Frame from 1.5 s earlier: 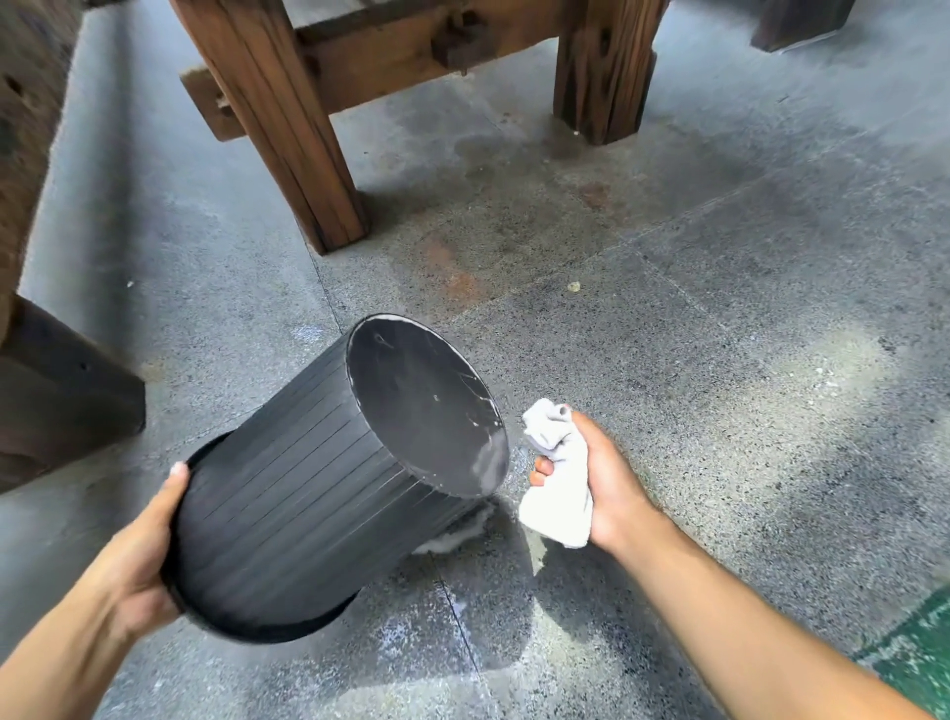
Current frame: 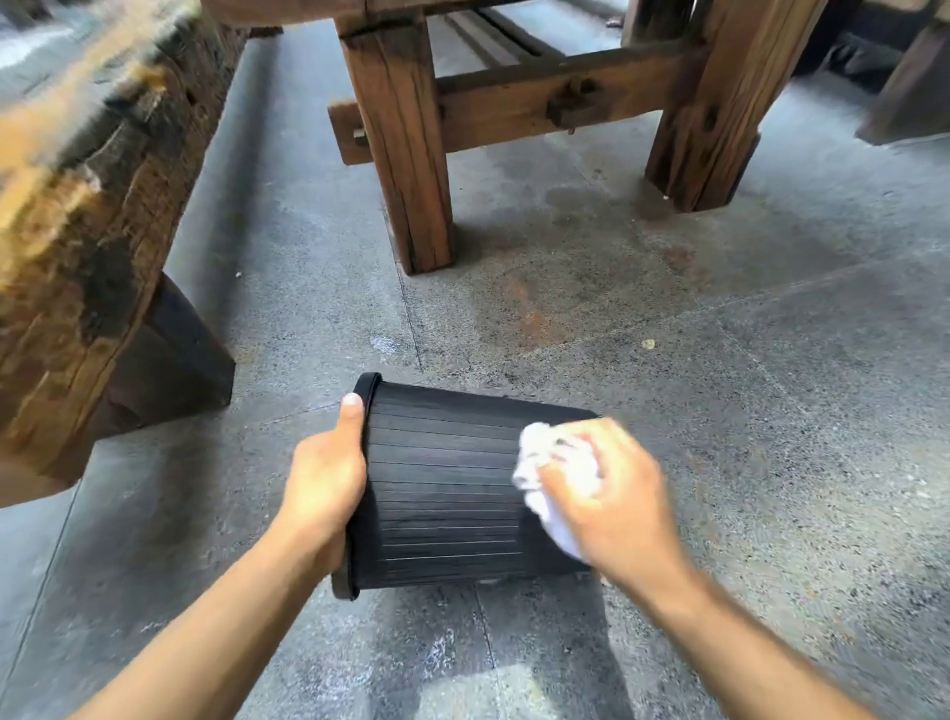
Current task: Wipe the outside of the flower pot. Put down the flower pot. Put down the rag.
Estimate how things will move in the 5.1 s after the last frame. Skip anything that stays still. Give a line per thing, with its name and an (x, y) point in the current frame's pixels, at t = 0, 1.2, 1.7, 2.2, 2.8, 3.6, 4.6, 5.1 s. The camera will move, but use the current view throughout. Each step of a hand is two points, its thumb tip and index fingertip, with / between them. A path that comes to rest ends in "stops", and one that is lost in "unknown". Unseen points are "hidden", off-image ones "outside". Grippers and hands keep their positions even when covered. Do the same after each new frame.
black plastic flower pot: (460, 487) (448, 512) (435, 503) (445, 477) (463, 450) (465, 421) stops
white rag: (554, 478) (548, 458) (531, 542) (576, 549) (636, 514) (640, 497) hidden outside
left hand: (360, 391)/(389, 451) (341, 435)/(375, 455) (428, 390)/(421, 398) (437, 365)/(467, 378) (332, 377)/(373, 409) (312, 392)/(315, 426) unknown
right hand: (538, 467)/(539, 451) (540, 457)/(556, 450) (483, 475)/(492, 471) (491, 457)/(525, 425) (570, 426)/(574, 457) (622, 446)/(634, 428) unknown

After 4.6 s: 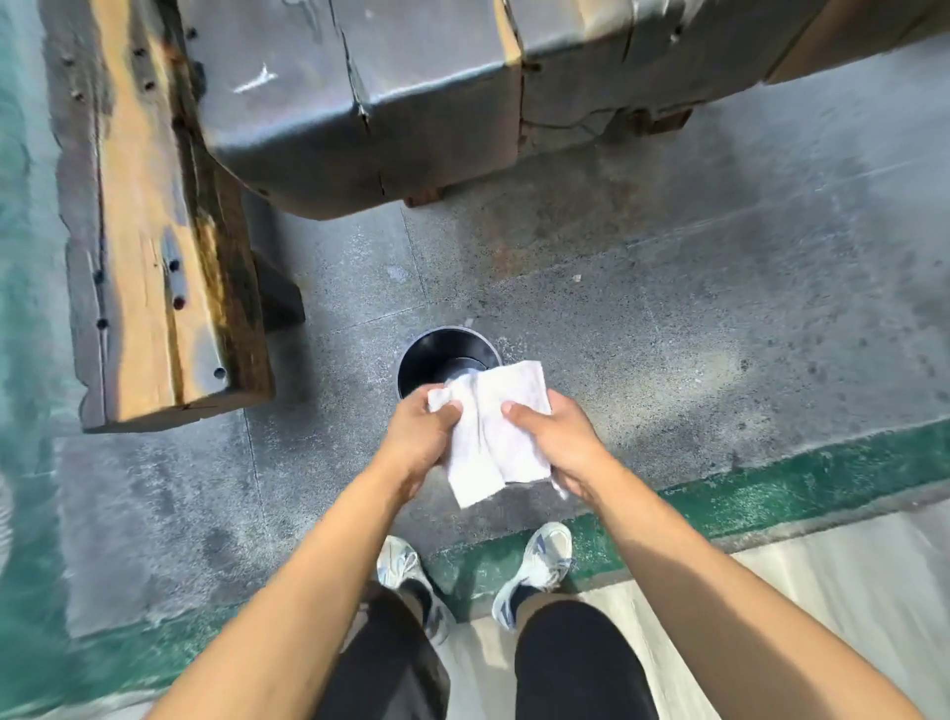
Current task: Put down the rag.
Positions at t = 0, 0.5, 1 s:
white rag: (491, 430) (344, 190) (272, 39)
left hand: (451, 401)/(453, 392) (295, 194)/(293, 181) (216, 28)/(208, 2)
right hand: (503, 405)/(501, 394) (378, 171)/(373, 163) (312, 28)/(325, 13)

